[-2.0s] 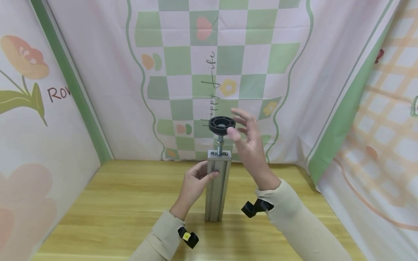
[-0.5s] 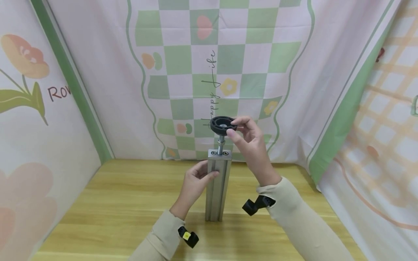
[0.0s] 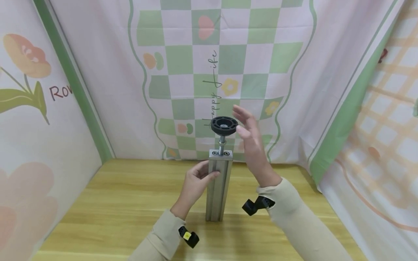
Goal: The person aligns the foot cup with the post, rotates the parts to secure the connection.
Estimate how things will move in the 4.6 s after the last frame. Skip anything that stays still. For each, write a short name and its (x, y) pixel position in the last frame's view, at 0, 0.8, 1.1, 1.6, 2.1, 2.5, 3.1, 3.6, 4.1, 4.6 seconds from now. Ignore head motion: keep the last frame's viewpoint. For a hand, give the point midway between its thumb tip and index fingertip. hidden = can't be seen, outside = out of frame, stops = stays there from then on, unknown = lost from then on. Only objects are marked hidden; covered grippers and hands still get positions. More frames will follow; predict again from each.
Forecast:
right hand: (243, 118) (240, 123) (240, 128) (239, 123) (238, 117) (240, 121) (237, 128) (241, 115) (237, 118) (238, 126)

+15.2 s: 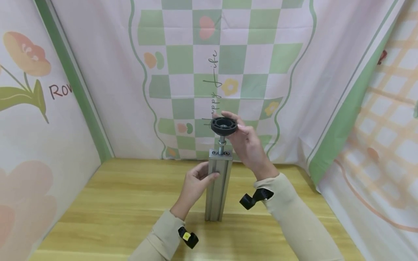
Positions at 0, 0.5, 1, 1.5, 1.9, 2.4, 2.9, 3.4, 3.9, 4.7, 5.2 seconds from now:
right hand: (238, 118) (241, 124) (239, 130) (238, 118) (238, 119) (240, 126) (235, 127) (235, 118) (238, 120) (235, 129) (235, 122)

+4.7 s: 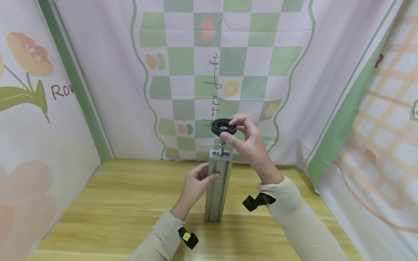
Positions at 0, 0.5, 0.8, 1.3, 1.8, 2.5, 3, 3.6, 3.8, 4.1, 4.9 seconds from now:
right hand: (235, 130) (235, 122) (238, 121) (238, 124) (235, 131) (239, 120) (239, 121) (239, 131) (237, 131) (238, 129) (238, 123)

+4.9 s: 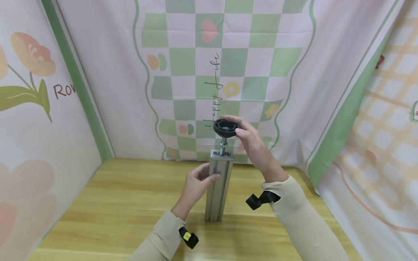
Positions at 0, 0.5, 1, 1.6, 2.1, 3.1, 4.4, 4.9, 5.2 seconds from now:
right hand: (238, 123) (239, 131) (238, 128) (241, 121) (240, 123) (239, 124) (238, 131) (239, 121) (240, 122)

